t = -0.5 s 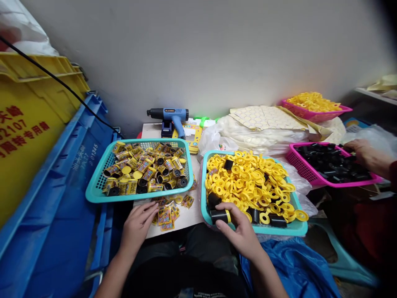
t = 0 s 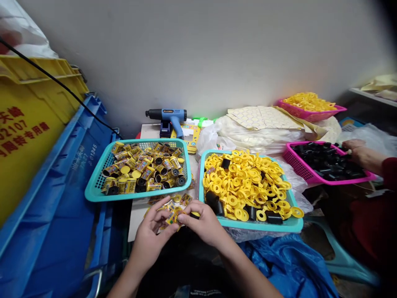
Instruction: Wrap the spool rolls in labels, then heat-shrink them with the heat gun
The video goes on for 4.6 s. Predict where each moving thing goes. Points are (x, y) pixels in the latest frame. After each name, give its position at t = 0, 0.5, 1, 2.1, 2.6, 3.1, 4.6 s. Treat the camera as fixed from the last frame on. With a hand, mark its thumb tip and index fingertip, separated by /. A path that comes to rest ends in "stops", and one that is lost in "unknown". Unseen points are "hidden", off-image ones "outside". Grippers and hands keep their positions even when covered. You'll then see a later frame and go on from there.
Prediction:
black spool roll with yellow cap: (191, 217) (199, 206) (196, 216) (189, 218) (179, 225) (173, 200) hidden
yellow printed label sleeve: (173, 215) (172, 216) (179, 216) (180, 222) (175, 227) (167, 202) hidden
left hand: (176, 220)/(168, 200) (173, 216)/(172, 211) (175, 217)/(175, 211) (177, 224)/(178, 215) (185, 232)/(182, 218) (177, 201)/(173, 189) (263, 212)/(263, 203)
right hand: (177, 217)/(183, 224) (205, 210)/(201, 199) (189, 204)/(189, 220) (192, 222)/(199, 209) (189, 221)/(177, 212) (202, 227)/(190, 209) (284, 200)/(286, 194)

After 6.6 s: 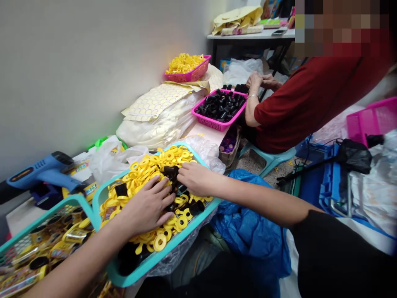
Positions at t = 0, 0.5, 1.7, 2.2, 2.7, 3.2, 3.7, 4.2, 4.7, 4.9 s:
black spool roll with yellow cap: hidden (203, 207) outside outside outside outside outside hidden hidden hidden
left hand: (174, 212)/(175, 200) outside outside outside outside outside outside/(12, 291) (181, 204)/(180, 197) (171, 204)/(165, 207) (150, 221)/(150, 217)
right hand: (184, 186)/(182, 183) (208, 205)/(200, 198) outside outside outside outside (152, 234)/(150, 236) (186, 188)/(181, 189) (172, 210)/(166, 193) (174, 202)/(171, 190)

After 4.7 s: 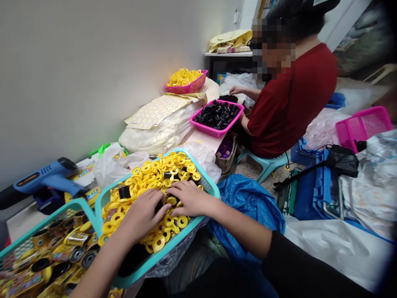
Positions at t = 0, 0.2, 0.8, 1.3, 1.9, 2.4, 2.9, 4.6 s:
black spool roll with yellow cap: hidden (177, 195) (153, 225) (135, 256) outside outside outside hidden
left hand: (170, 204)/(164, 207) (151, 218)/(151, 214) outside outside outside outside outside (102, 249)/(107, 229)
right hand: (172, 211)/(166, 195) (173, 204)/(171, 192) (154, 223)/(152, 215) (132, 252)/(132, 244) outside outside/(92, 287) outside (186, 201)/(184, 198)

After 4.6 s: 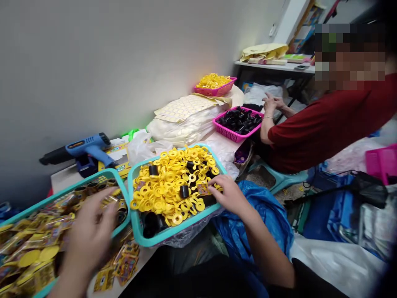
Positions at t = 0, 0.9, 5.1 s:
left hand: (143, 205)/(146, 191) (199, 193)/(200, 180) unknown
right hand: (208, 188)/(206, 185) (205, 183)/(202, 182) (199, 189)/(191, 182)

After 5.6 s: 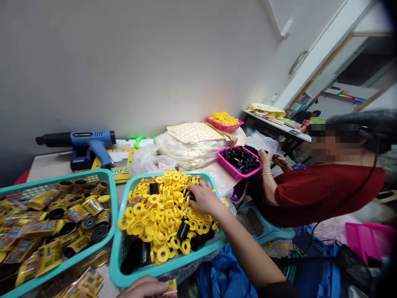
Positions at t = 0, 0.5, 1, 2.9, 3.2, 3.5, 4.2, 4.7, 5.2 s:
black spool roll with yellow cap: (192, 195) (179, 202) (116, 276) hidden hidden hidden hidden hidden hidden
black spool roll with yellow cap: hidden hidden hidden hidden hidden hidden (204, 189) (192, 223) (158, 254)
right hand: (192, 198)/(188, 193) (177, 208)/(181, 195) (123, 277)/(128, 255) (191, 187)/(189, 182) (196, 217)/(190, 210) (205, 202)/(198, 201) (201, 194)/(203, 187) (194, 227)/(193, 214) (161, 258)/(160, 243)

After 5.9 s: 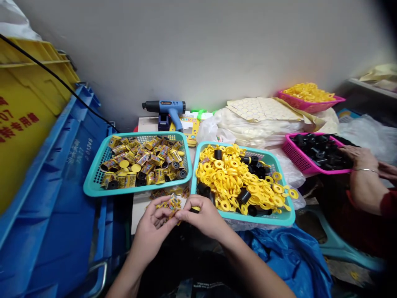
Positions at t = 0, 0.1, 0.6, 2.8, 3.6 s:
yellow printed label sleeve: (174, 205) (176, 211) (177, 215) hidden hidden
black spool roll with yellow cap: hidden hidden hidden (248, 158) (263, 164)
left hand: (176, 217)/(168, 200) (174, 213)/(169, 208) (176, 215)/(176, 206) (153, 177)/(152, 173) (165, 208)/(156, 204)
right hand: (176, 213)/(184, 218) (185, 206)/(188, 212) (198, 209)/(194, 197) (247, 164)/(243, 157) (262, 168)/(260, 160)

